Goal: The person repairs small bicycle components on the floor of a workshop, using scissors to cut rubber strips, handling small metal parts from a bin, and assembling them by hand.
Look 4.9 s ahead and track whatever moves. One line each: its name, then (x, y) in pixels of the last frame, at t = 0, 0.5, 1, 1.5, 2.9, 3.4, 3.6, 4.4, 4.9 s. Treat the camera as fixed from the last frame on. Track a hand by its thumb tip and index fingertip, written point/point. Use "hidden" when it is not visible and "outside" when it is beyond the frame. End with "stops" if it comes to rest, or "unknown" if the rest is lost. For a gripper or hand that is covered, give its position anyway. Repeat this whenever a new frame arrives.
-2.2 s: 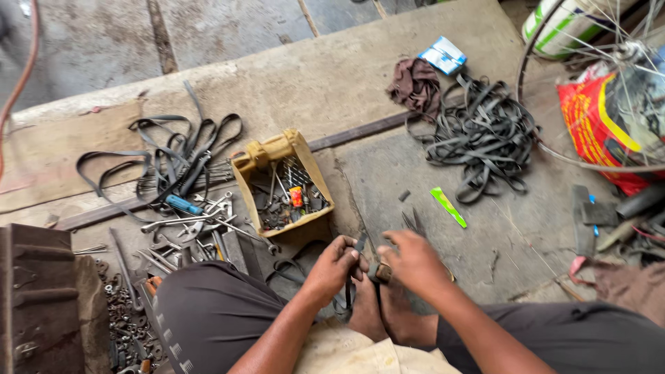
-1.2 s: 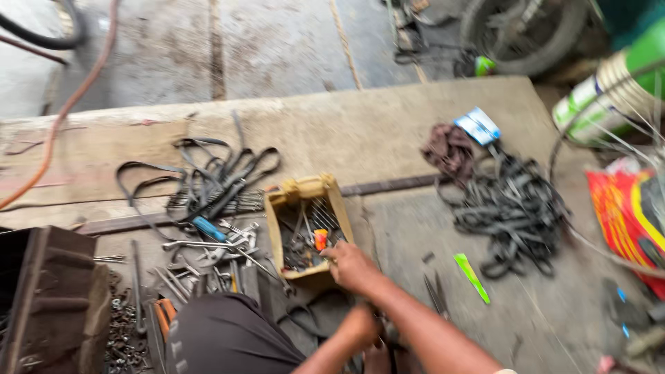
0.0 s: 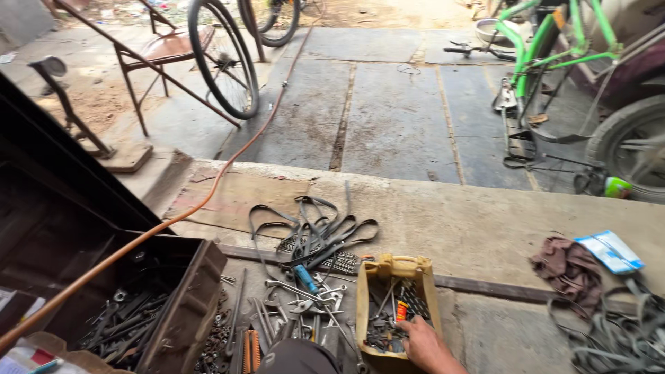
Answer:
small orange glue tube: (401, 312) (401, 306) (425, 308) outside outside outside outside outside outside
right hand: (407, 341)/(399, 323) (401, 331)/(397, 321) (424, 318)/(432, 311) outside outside outside outside outside outside

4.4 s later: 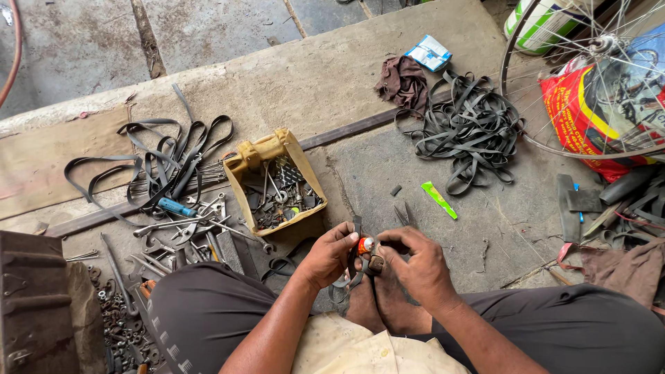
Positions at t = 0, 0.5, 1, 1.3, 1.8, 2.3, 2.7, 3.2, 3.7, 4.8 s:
small orange glue tube: (365, 246) (365, 248) (365, 244) (369, 260) (415, 238) (382, 252) (376, 257) (376, 256) (381, 248) (364, 260)
black rubber strip: (354, 244) (357, 243) (356, 243) (360, 258) (365, 264) (362, 270) (361, 275) (362, 270) (365, 268) (352, 259)
left hand: (356, 234)/(359, 235) (359, 237)/(363, 239) (356, 233)/(360, 234) (364, 243)/(367, 245) (361, 260)/(360, 262) (365, 269)/(362, 276) (365, 268)/(364, 275) (365, 266)/(363, 272) (363, 267)/(361, 274) (354, 255)/(357, 254)
right hand: (382, 249)/(382, 238) (376, 249)/(387, 248) (421, 225)/(422, 227) (389, 246)/(390, 242) (416, 240)/(411, 236) (385, 254)/(386, 245) (379, 260)/(383, 250) (379, 259)/(384, 250) (383, 254)/(388, 248) (372, 245)/(363, 238)

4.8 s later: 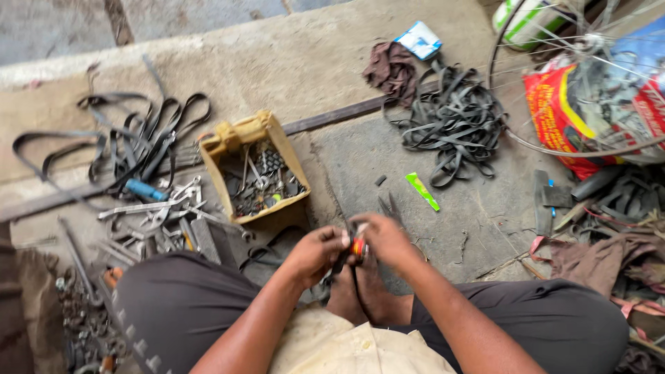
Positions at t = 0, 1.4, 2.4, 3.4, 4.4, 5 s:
small orange glue tube: (359, 246) (355, 221) (282, 163) stops
black rubber strip: (346, 245) (350, 229) (336, 240) (360, 251) stops
left hand: (349, 241)/(351, 240) (351, 215)/(355, 216) (334, 230)/(334, 233) (357, 255)/(354, 255) stops
right hand: (367, 232)/(357, 224) (371, 218)/(376, 223) (350, 194)/(351, 184) (392, 270)/(370, 249) stops

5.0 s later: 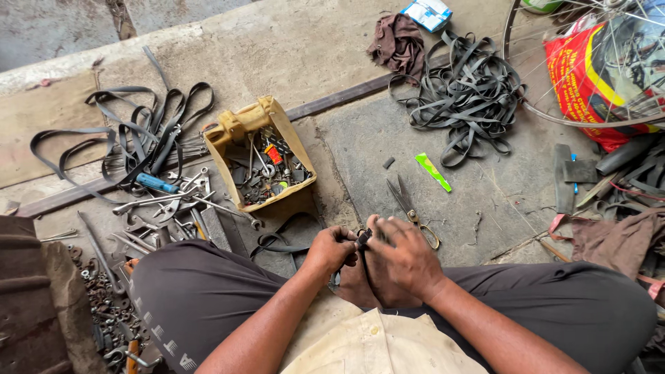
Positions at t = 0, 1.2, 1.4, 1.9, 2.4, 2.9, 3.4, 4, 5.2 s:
black rubber strip: (361, 241) (362, 239) (359, 239) (360, 242) (361, 240) (341, 202) stops
left hand: (357, 242)/(356, 240) (356, 245)/(354, 247) (357, 242)/(355, 243) (360, 241)/(357, 243) (358, 241)/(356, 243) (336, 204)/(335, 197) (334, 201)/(331, 196) (332, 199)/(329, 193) (335, 203)/(335, 201)
right hand: (390, 253)/(369, 235) (393, 250)/(373, 230) (388, 250)/(368, 228) (393, 257)/(367, 237) (399, 252)/(379, 234) (342, 259)/(343, 247) (335, 271)/(331, 232) (331, 268)/(330, 224) (412, 220)/(424, 209)

